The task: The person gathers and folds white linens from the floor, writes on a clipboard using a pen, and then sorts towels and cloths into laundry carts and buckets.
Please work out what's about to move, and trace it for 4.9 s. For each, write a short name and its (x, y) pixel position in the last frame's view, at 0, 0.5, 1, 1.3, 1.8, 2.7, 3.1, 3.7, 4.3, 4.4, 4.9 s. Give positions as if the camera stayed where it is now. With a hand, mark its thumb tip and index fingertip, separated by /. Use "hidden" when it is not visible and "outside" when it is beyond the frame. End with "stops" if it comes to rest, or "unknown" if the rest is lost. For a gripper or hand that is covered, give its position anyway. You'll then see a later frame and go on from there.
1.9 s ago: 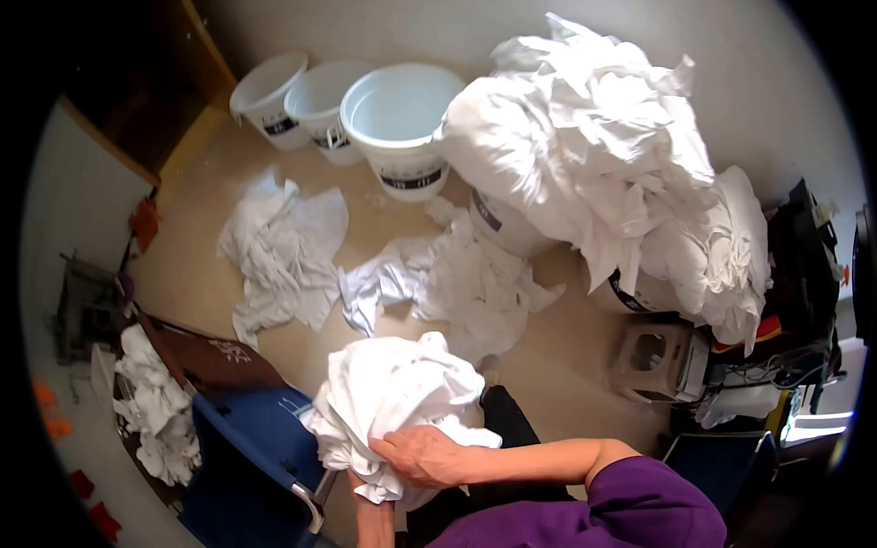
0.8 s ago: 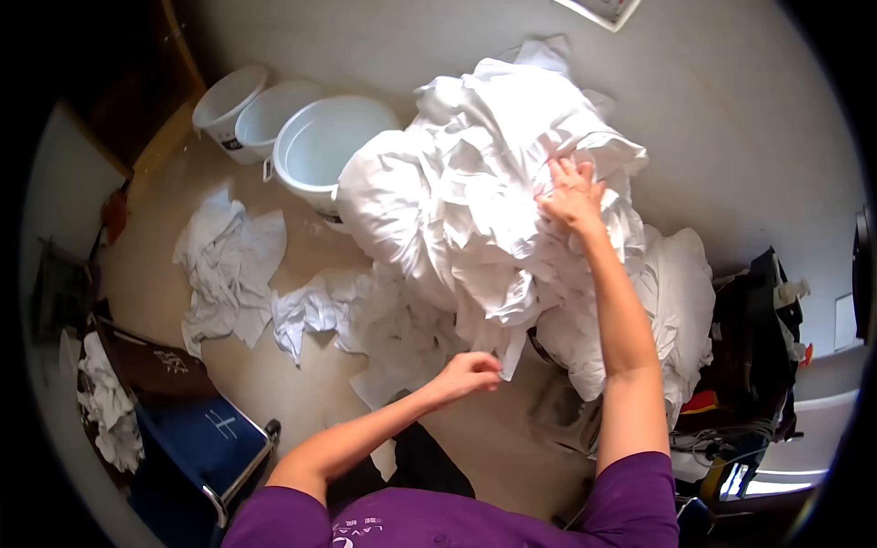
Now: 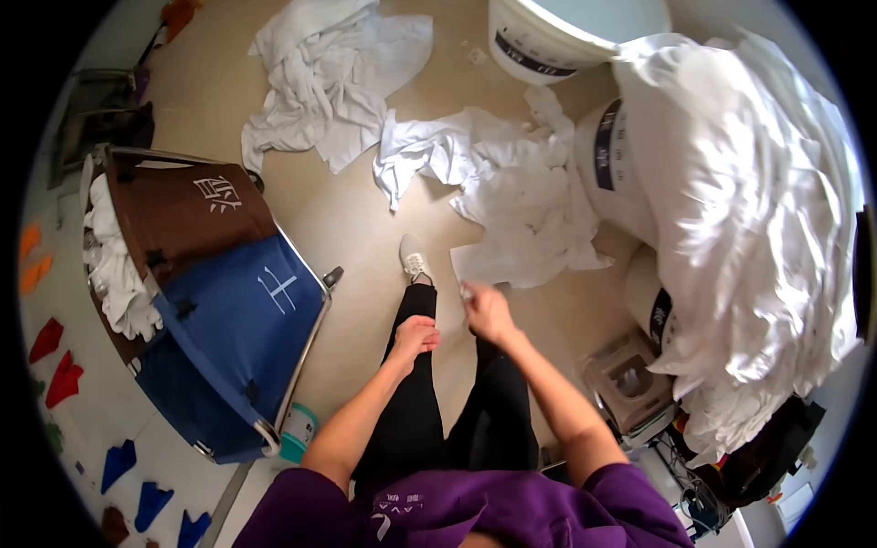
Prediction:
bunch of white pillowcases: (473, 164) (452, 157) (404, 284) (409, 300) (420, 317) (474, 307) (400, 318) (437, 335) (453, 308) (449, 308) (395, 329)
left hand: (436, 335)/(436, 327) (389, 322)/(394, 314) (397, 279)/(403, 244) (403, 303)/(410, 282) (440, 330)/(434, 319) (491, 331)/(490, 330) (392, 348)/(376, 329) (427, 350)/(436, 341) (431, 323)/(440, 330) (442, 336)/(439, 334) (407, 352)/(400, 344)
right hand: (471, 303)/(468, 282) (442, 178)/(446, 175) (471, 240)/(468, 234) (537, 189)/(536, 196) (486, 314)/(477, 312) (508, 371)/(489, 364) (505, 192)/(511, 172) (473, 253)/(466, 236) (450, 352)/(435, 346) (446, 379)/(428, 377) (523, 187)/(532, 182)

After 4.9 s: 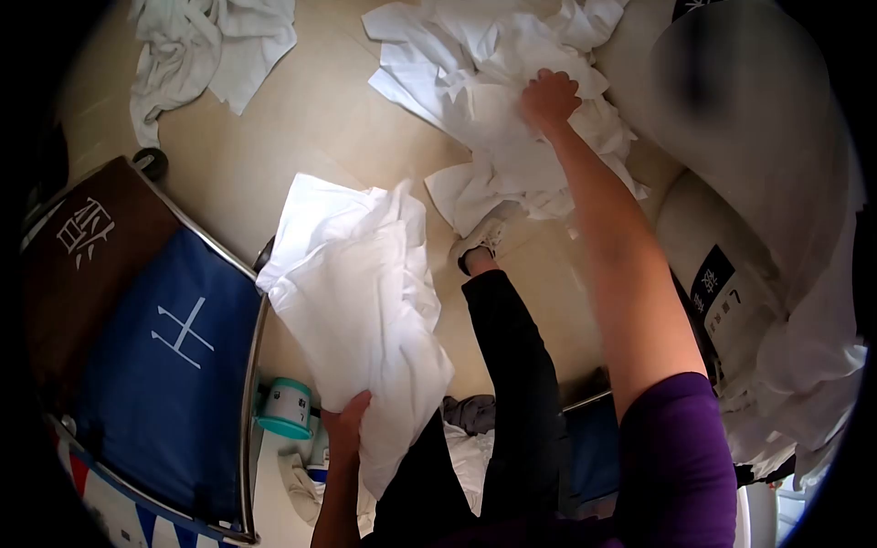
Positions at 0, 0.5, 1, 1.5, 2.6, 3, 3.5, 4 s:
bunch of white pillowcases: (359, 308) (404, 317) (365, 302) (381, 315) (408, 293) (376, 307) (393, 283) (380, 275)
left hand: (364, 398)/(354, 379) (361, 405)/(370, 387) (353, 410)/(344, 390) (341, 408)/(356, 397) (356, 390)/(373, 377) (352, 401)/(366, 390) (356, 392)/(371, 377) (357, 359)/(369, 349)
right hand: (528, 90)/(542, 83) (397, 455)/(390, 447) (497, 132)/(498, 139) (363, 443)/(357, 436) (386, 423)/(380, 413) (496, 202)/(523, 185) (390, 394)/(378, 383) (523, 140)/(554, 113)

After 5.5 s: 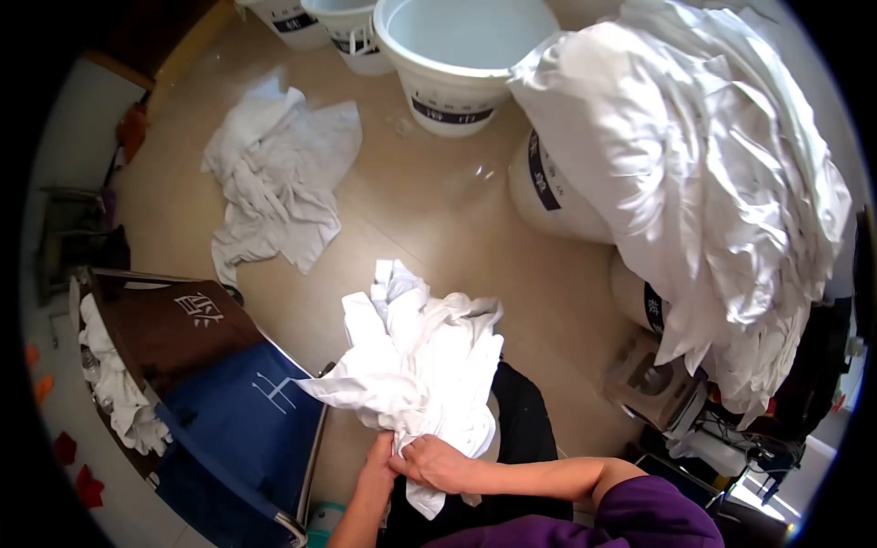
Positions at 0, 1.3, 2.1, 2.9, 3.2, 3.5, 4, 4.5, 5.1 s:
bunch of white pillowcases: (418, 370) (795, 134) (780, 165) (780, 165) (780, 165) hidden hidden hidden hidden
blue pen: hidden hidden hidden (691, 420) (685, 426) (684, 456) (696, 449) (702, 427) (694, 422)
left hand: (390, 419)/(407, 416) (825, 229)/(807, 197) (819, 281)/(815, 262) (670, 468)/(670, 466) (665, 459)/(665, 458) (681, 457)/(674, 458) (693, 447)/(688, 454) (679, 427)/(688, 419) (676, 425)/(684, 420)
right hand: (413, 469)/(408, 461) (722, 452)/(723, 448) (670, 507)/(670, 505) (683, 433)/(685, 433) (678, 433)/(680, 434) (674, 464)/(674, 466) (693, 447)/(697, 441) (701, 416)/(702, 415) (691, 411)/(692, 413)

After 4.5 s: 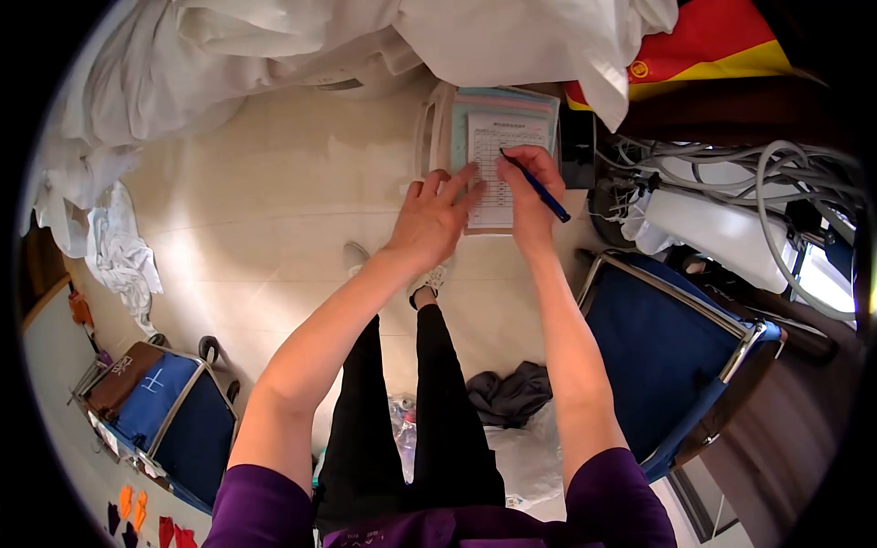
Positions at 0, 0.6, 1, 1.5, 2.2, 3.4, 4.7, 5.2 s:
blue pen: (537, 188) (519, 184) (517, 182) (518, 182) (521, 183) (557, 178) hidden hidden
left hand: (459, 219)/(479, 186) (456, 216)/(475, 193) (457, 216)/(476, 194) (456, 216)/(476, 195) (456, 217)/(477, 195) (367, 341)/(371, 324) (130, 400)/(131, 389) (91, 358)/(92, 352)
right hand: (507, 161)/(510, 155) (493, 161)/(497, 164) (489, 160)/(494, 162) (491, 161)/(494, 162) (494, 162)/(496, 162) (556, 210)/(566, 170) (103, 269)/(103, 268) (83, 264)/(87, 263)

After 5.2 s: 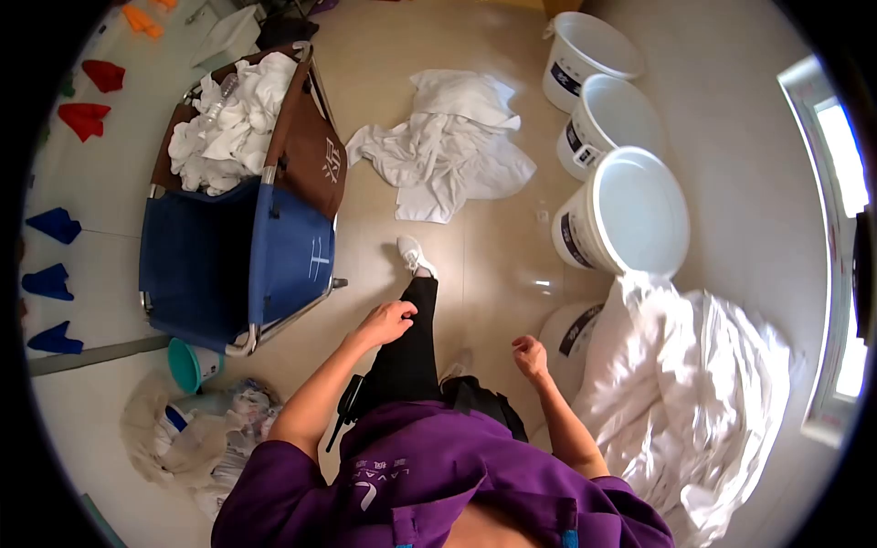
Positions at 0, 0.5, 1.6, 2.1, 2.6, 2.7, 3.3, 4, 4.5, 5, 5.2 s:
bunch of white towels: (443, 151) (443, 151) (455, 119) (444, 121) (471, 90) (481, 95) (448, 159) (434, 213) (406, 152) (390, 206) (385, 224)
left hand: (413, 310)/(417, 301) (415, 167)/(418, 165) (430, 91)/(442, 95) (414, 34)/(418, 35) (431, 105)/(440, 121) (433, 105)/(446, 120) (425, 98)/(414, 96) (391, 198)/(393, 209) (377, 162)/(381, 174) (369, 171)/(373, 182) (370, 189)/(373, 197)
right hand: (519, 343)/(515, 335) (481, 208)/(479, 207) (462, 108)/(457, 114) (468, 99)/(480, 103) (478, 97)/(476, 96) (486, 96)/(480, 98) (443, 119)/(440, 123) (439, 83)/(438, 86) (424, 130)/(420, 130) (403, 155)/(396, 156) (449, 160)/(439, 160)

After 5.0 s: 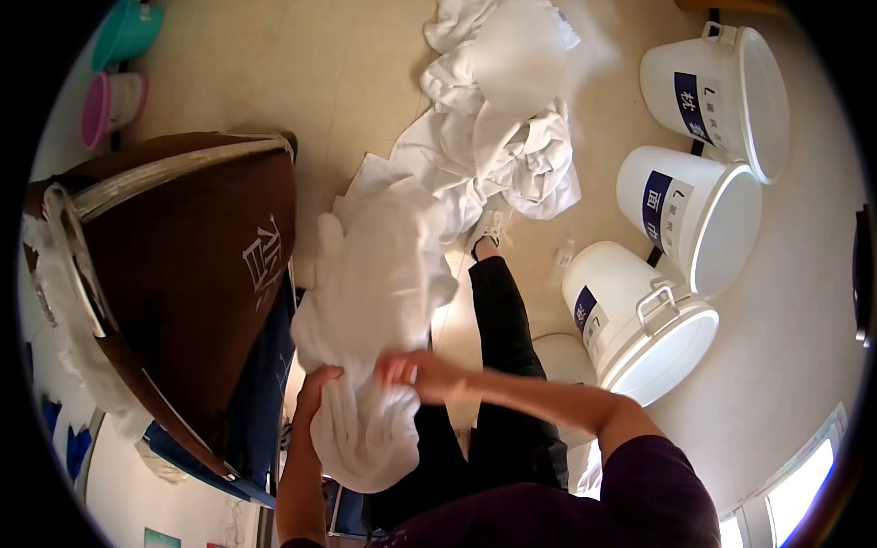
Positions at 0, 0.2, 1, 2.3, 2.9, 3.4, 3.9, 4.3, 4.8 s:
bunch of white towels: (370, 329) (362, 332) (382, 318) (359, 314) (379, 334) (375, 306) (379, 303) (398, 310) (403, 347)
small white towel: hidden hidden (478, 132) (303, 71) stops
small white towel: hidden hidden hidden (431, 181) (392, 240) outside stops
long white towel: hidden hidden hidden (508, 143) (508, 143) (508, 143) (498, 161) (529, 141) (449, 205)
left hand: (339, 371)/(346, 356) (343, 366)/(347, 354) (366, 355)/(373, 345) (330, 345)/(346, 332) (345, 339)/(364, 327) (355, 339)/(370, 330) (363, 331)/(374, 324) (390, 353)/(387, 338) (380, 404)/(386, 383)
right hand: (399, 376)/(387, 370) (470, 220)/(452, 208) (531, 84)/(548, 96) (455, 195)/(464, 194) (417, 257)/(407, 246) (449, 181)/(453, 173) (523, 199)/(518, 203) (590, 279)/(578, 245) (480, 421)/(488, 400)

